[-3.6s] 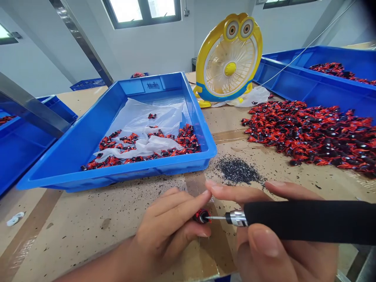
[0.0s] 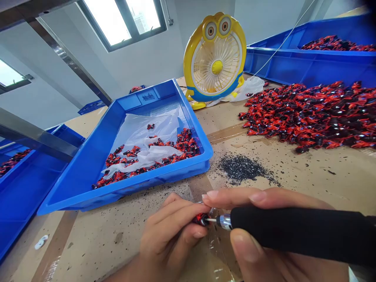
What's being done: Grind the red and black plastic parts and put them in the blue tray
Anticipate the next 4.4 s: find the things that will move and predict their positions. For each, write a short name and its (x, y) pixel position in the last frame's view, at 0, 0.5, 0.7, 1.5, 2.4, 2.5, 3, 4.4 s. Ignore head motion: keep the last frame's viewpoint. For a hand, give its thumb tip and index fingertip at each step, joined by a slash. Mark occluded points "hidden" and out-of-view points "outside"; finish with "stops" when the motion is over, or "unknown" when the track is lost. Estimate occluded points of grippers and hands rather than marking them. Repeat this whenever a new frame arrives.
black handheld rotary grinder: (288, 230) (288, 226) (289, 226) (309, 212) (295, 192) (296, 191) (286, 195) (284, 200)
red and black plastic part: (201, 219) (200, 219) (200, 219) (199, 220) (194, 216) (195, 217) (195, 214) (200, 214)
left hand: (209, 235)/(216, 211) (206, 233)/(214, 211) (206, 233)/(212, 209) (200, 230)/(213, 209) (202, 228)/(200, 208) (204, 229)/(199, 210) (199, 224)/(200, 210) (204, 220)/(208, 207)
right hand: (222, 225)/(256, 200) (223, 227)/(257, 200) (221, 223)/(255, 196) (258, 224)/(268, 190) (251, 193)/(260, 185) (252, 192)/(262, 181) (258, 193)/(262, 182) (246, 197)/(252, 187)

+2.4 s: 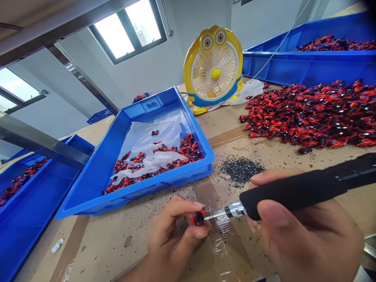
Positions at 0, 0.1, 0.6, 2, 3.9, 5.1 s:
black handheld rotary grinder: (289, 193) (290, 192) (285, 196) (280, 200) (283, 221) (305, 205)
left hand: (206, 230)/(203, 211) (207, 230)/(203, 212) (203, 226)/(204, 212) (207, 222)/(211, 210) (209, 223)/(213, 210) (205, 219)/(209, 208)
right hand: (249, 195)/(258, 186) (250, 194)/(259, 183) (258, 195)/(262, 184) (245, 198)/(251, 189) (232, 211)/(248, 200) (266, 204)/(273, 192)

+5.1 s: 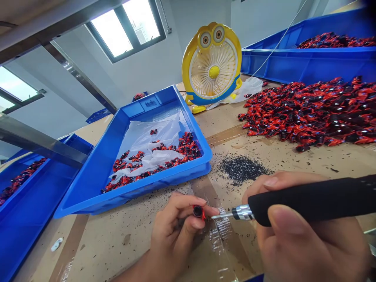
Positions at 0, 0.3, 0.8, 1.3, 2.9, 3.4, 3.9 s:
black handheld rotary grinder: (300, 202) (299, 201) (293, 200) (292, 200) (286, 150) (290, 149) (295, 148)
left hand: (202, 217)/(206, 206) (205, 217)/(200, 211) (211, 220)/(203, 209) (215, 220)/(206, 210) (292, 60)/(278, 67) (194, 102)/(185, 103) (171, 147)/(168, 141)
right hand: (262, 201)/(269, 189) (260, 200)/(268, 188) (261, 195)/(265, 185) (265, 195)/(267, 185) (265, 164)/(262, 155) unknown

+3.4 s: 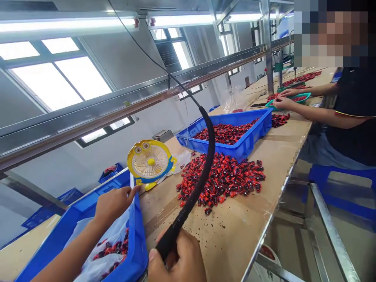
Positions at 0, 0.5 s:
left hand: (140, 192)/(134, 194) (124, 243)/(123, 235)

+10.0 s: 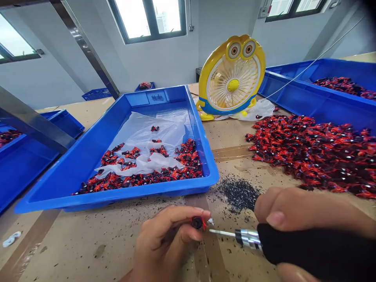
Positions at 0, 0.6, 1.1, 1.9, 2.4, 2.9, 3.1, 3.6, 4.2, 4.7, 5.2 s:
black handheld rotary grinder: (308, 249) (311, 251) (298, 266) (299, 269) (310, 273) (318, 273) (337, 276) outside outside outside (307, 279)
red and black plastic part: (199, 223) (203, 229) (206, 236) (206, 235) (206, 236) (206, 236) (207, 237) (207, 237) (210, 240) (209, 239) (212, 242)
left hand: (201, 226)/(203, 215) (212, 234)/(210, 222) (215, 246)/(211, 231) (211, 243)/(210, 229) (209, 243)/(211, 230) (208, 241)/(210, 229) (213, 243)/(211, 229) (213, 245)/(213, 230) (215, 248)/(214, 236) (215, 245)/(212, 234) (222, 251)/(216, 237)
right hand: (273, 263)/(278, 225) (259, 256)/(268, 233) (246, 266)/(258, 242) (253, 272)/(260, 248) (218, 270)/(241, 223) (238, 260)/(252, 243) (252, 261)/(267, 244) (248, 270)/(264, 260) outside/(257, 269) (242, 271)/(259, 265) (227, 277)/(245, 244)

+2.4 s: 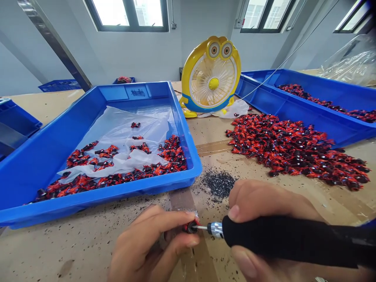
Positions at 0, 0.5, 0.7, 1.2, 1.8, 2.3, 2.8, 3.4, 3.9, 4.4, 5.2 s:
black handheld rotary grinder: (277, 237) (283, 237) (296, 234) (293, 246) (285, 261) (283, 252) (275, 243) (277, 237) (289, 236) (313, 227) (301, 259)
red and black plastic part: (190, 227) (190, 227) (191, 227) (192, 228) (194, 229) (193, 229) (196, 231) (192, 229) (190, 224) (189, 226) (180, 216)
left hand: (193, 233)/(195, 220) (193, 231)/(194, 220) (197, 232)/(195, 220) (197, 234)/(197, 220) (199, 236)/(198, 225) (199, 234)/(196, 223) (206, 237)/(200, 226) (201, 236)/(197, 222) (201, 230)/(196, 218) (197, 229)/(193, 218) (184, 210)/(183, 211)
right hand: (201, 255)/(222, 206) (220, 241)/(232, 223) (232, 239)/(244, 220) (229, 249)/(242, 235) (236, 263)/(236, 245) (224, 251)/(238, 241) (210, 260)/(226, 224) (213, 250)/(226, 224) (229, 237)/(242, 221) (259, 241)/(275, 216) (261, 276)/(255, 242)

